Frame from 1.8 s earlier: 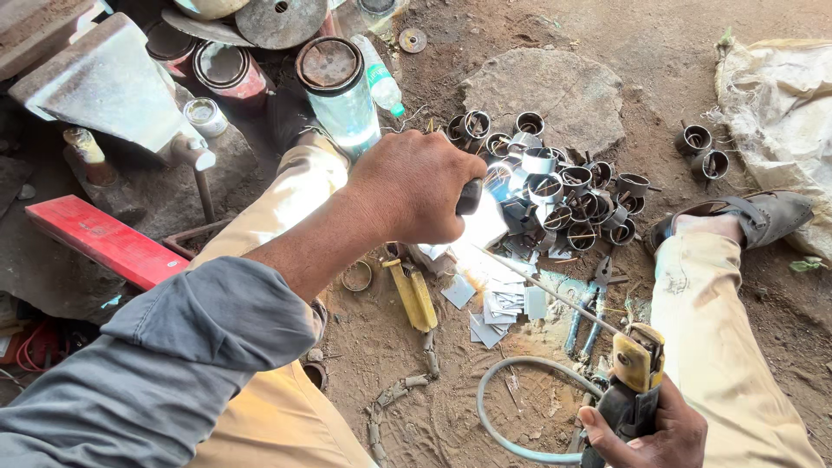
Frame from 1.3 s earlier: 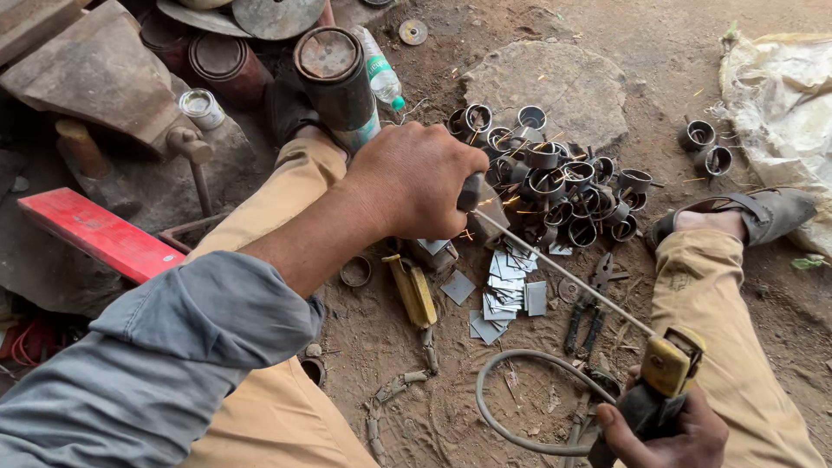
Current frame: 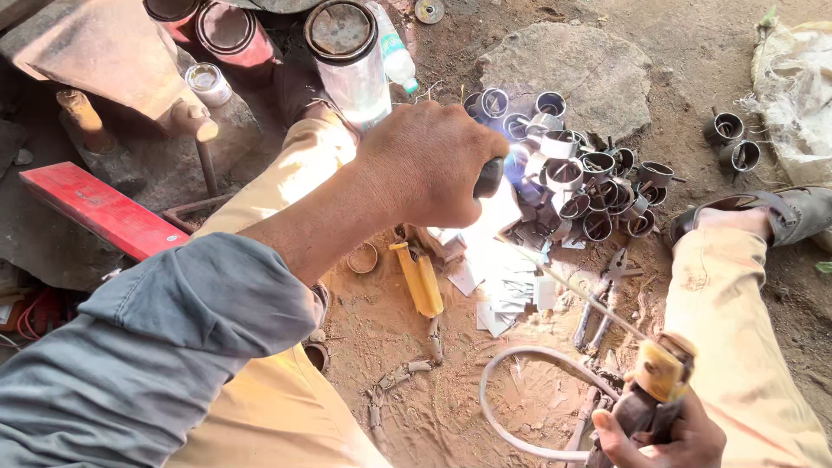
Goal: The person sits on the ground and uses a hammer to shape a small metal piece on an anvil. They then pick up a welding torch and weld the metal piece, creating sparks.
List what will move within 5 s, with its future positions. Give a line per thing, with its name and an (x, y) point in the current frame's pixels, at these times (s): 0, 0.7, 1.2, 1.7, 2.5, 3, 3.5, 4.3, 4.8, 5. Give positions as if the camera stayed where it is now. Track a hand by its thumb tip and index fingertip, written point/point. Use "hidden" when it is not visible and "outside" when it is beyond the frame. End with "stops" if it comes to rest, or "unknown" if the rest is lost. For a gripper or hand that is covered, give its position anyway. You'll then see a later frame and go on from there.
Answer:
yellow and black welding electrode holder: (653, 390) (649, 396) (647, 395) (679, 420) outside (604, 467) outside outside (586, 466) outside
hammer-like metal rod with handle: (487, 178) (488, 181) (490, 180) (488, 183) (425, 211) (436, 213) (442, 211) (463, 193) (464, 186) (467, 187)
left hand: (461, 195)/(479, 177) (459, 200)/(487, 167) (464, 200)/(479, 174) (461, 199)/(479, 171) (419, 230)/(416, 207) (423, 235)/(435, 204) (431, 235)/(437, 208) (446, 217)/(457, 199) (446, 210)/(467, 182) (447, 211)/(466, 186)
right hand: (600, 413)/(631, 379) (600, 415)/(633, 384) (597, 414)/(631, 382) (619, 422)/(650, 404) (573, 457)/(610, 444) (563, 466)/(604, 453) outside/(598, 458) outside/(585, 446) outside/(582, 441) outside/(583, 437)

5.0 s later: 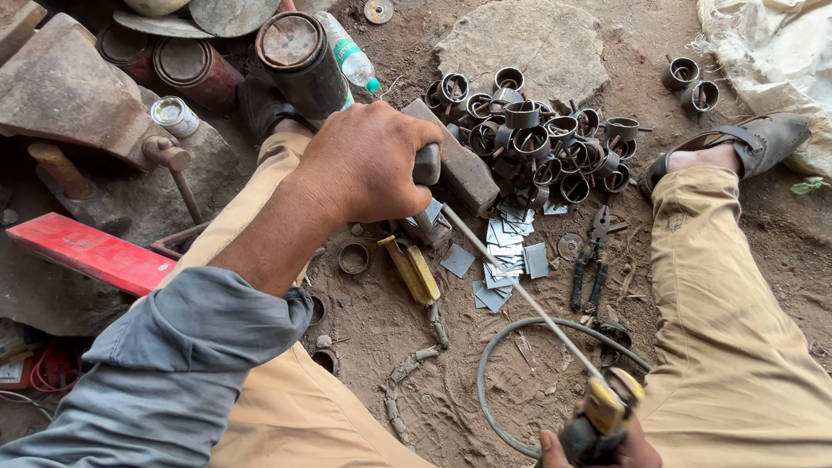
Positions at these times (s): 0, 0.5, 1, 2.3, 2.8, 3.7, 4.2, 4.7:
yellow and black welding electrode holder: (603, 419) (608, 417) (598, 411) (620, 416) (602, 412) (607, 406) (623, 414) (609, 412)
hammer-like metal rod with handle: (426, 164) (427, 160) (426, 160) (427, 163) (428, 163) (424, 159) (408, 166) (414, 172)
left hand: (412, 189)/(426, 163) (417, 188)/(430, 163) (421, 191)/(421, 168) (430, 194)/(429, 157) (415, 194)/(423, 167) (417, 175)/(423, 164) (402, 193)/(406, 170) (407, 201)/(407, 169)
right hand: (573, 423)/(588, 388) (557, 426)/(594, 396) (551, 425)/(586, 391) (562, 424)/(597, 395) (552, 427)/(587, 396) (561, 426)/(596, 400) (567, 421)/(603, 403) (562, 423)/(598, 396)

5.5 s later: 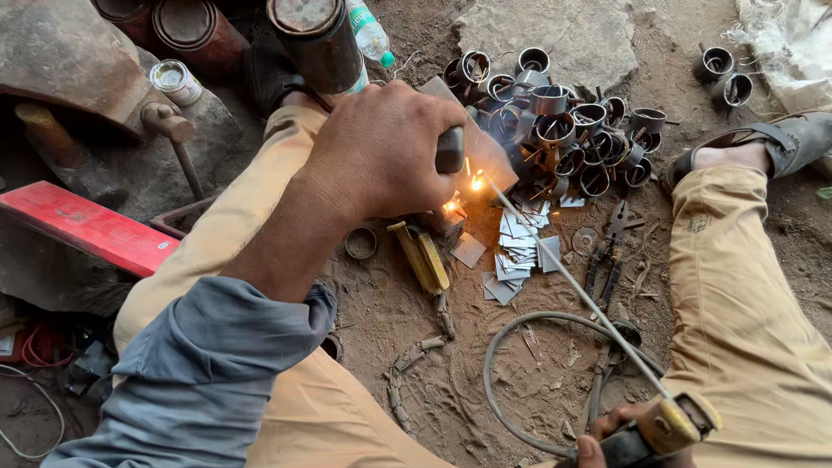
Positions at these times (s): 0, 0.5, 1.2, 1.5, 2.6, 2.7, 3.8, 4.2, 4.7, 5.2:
yellow and black welding electrode holder: (663, 434) (652, 429) (602, 424) (587, 421) (579, 422) (577, 421) (569, 417) (565, 418) (574, 434) (564, 421)
hammer-like metal rod with handle: (450, 149) (429, 160) (412, 155) (431, 152) (459, 151) stops
left hand: (443, 170)/(445, 142) (425, 187)/(423, 156) (399, 178)/(414, 148) (409, 177)/(422, 148) (436, 181)/(454, 134) (436, 182)/(452, 145) (444, 178)/(451, 145) (454, 187)/(446, 159) (445, 172)/(450, 138) (434, 171)/(454, 144)
right hand: (592, 432)/(626, 420) (590, 435)/(620, 417) (564, 432)/(600, 392) (548, 433)/(586, 388) (538, 428)/(575, 385) (537, 429)/(576, 388) (535, 425)/(570, 375) (535, 425)/(566, 380) (534, 437)/(567, 391) (532, 428)/(563, 381)

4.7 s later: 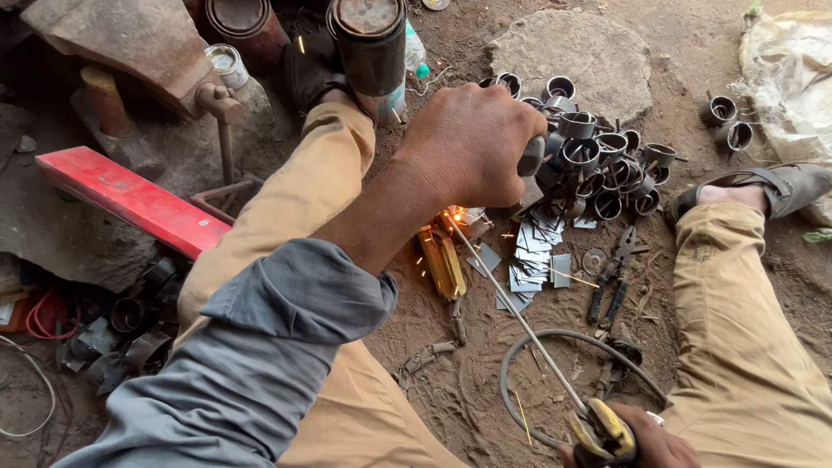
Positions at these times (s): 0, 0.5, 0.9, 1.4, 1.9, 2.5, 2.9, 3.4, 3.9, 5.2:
yellow and black welding electrode holder: (602, 437) (592, 424) (591, 421) (596, 432) (588, 421) (589, 436) (586, 428) (600, 421) (624, 425) (614, 422)
hammer-like metal rod with handle: (530, 156) (530, 158) (530, 157) (530, 158) (529, 158) (526, 160) (521, 160) (489, 176) (407, 150) (391, 147)
left hand: (512, 176)/(519, 145) (502, 174)/(522, 151) (525, 189)/(518, 161) (504, 175)/(523, 149) (503, 181)/(518, 167) (504, 178)/(515, 158) (502, 181)/(512, 153) (481, 203)/(480, 176) (398, 155)/(406, 135) (385, 148)/(388, 128)
right hand: (561, 439)/(596, 396) (559, 430)/(592, 386) (560, 428)/(590, 382) (563, 432)/(600, 396) (558, 426)/(590, 386) (559, 439)/(593, 404) (559, 437)/(591, 400) (584, 425)/(610, 401) (590, 420)/(620, 395) (566, 422)/(601, 381)

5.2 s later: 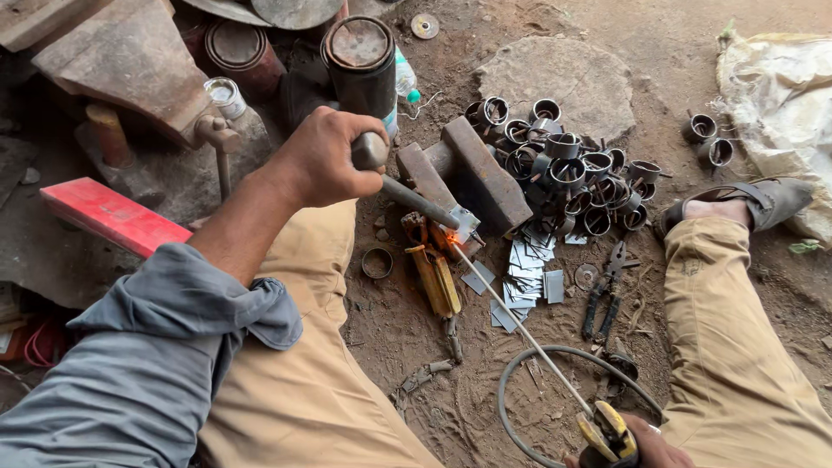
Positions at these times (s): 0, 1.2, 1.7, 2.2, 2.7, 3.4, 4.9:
yellow and black welding electrode holder: (607, 438) (591, 429) (666, 368) (668, 366) (667, 366) (611, 428) (600, 421)
hammer-like metal rod with handle: (381, 174) (389, 180) (403, 186) (406, 188) (400, 181) (402, 189) (402, 190)
left hand: (375, 176)/(378, 157) (387, 185)/(390, 165) (398, 187)/(405, 163) (401, 189)/(406, 165) (401, 185)/(395, 167) (401, 193)/(398, 173) (398, 197)/(401, 177)
right hand: (561, 439)/(593, 396) (556, 439)/(590, 396) (645, 379)/(638, 375) (627, 403)/(632, 385) (660, 375)/(636, 368) (576, 447)/(603, 395) (567, 437)/(594, 391)

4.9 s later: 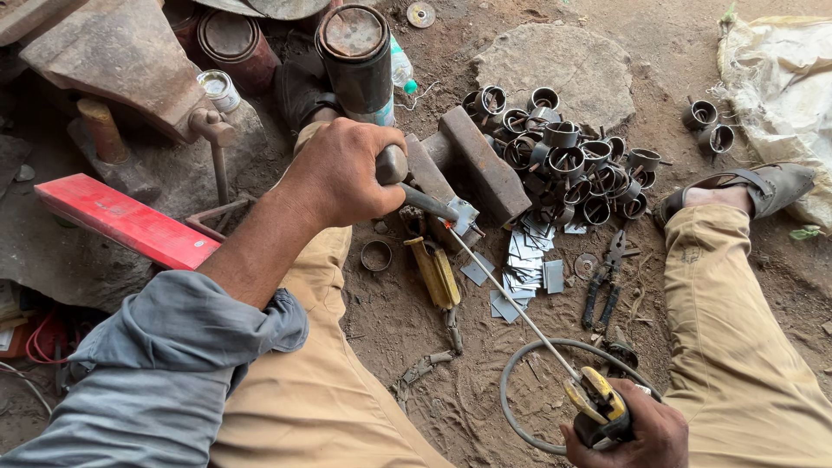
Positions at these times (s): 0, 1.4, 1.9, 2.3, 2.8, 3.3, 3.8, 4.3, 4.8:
yellow and black welding electrode holder: (599, 408) (600, 410) (611, 433) (607, 416) (601, 411) (601, 443) (620, 437) (705, 388) (672, 353)
hammer-like metal rod with handle: (398, 181) (398, 181) (399, 182) (399, 182) (399, 183) (399, 182) (399, 191) (396, 205) (410, 217)
left hand: (394, 188)/(397, 167) (399, 187)/(401, 163) (401, 186)/(402, 160) (399, 188)/(402, 161) (396, 189)/(401, 162) (396, 185)/(400, 160) (395, 201)/(398, 180) (387, 215)/(394, 196) (407, 232)/(414, 206)
right hand: (566, 425)/(593, 379) (564, 426)/(591, 377) (577, 440)/(605, 399) (571, 427)/(599, 382) (568, 426)/(592, 377) (564, 447)/(590, 413) (585, 443)/(610, 404) (647, 402)/(682, 380) (619, 374)/(651, 347)

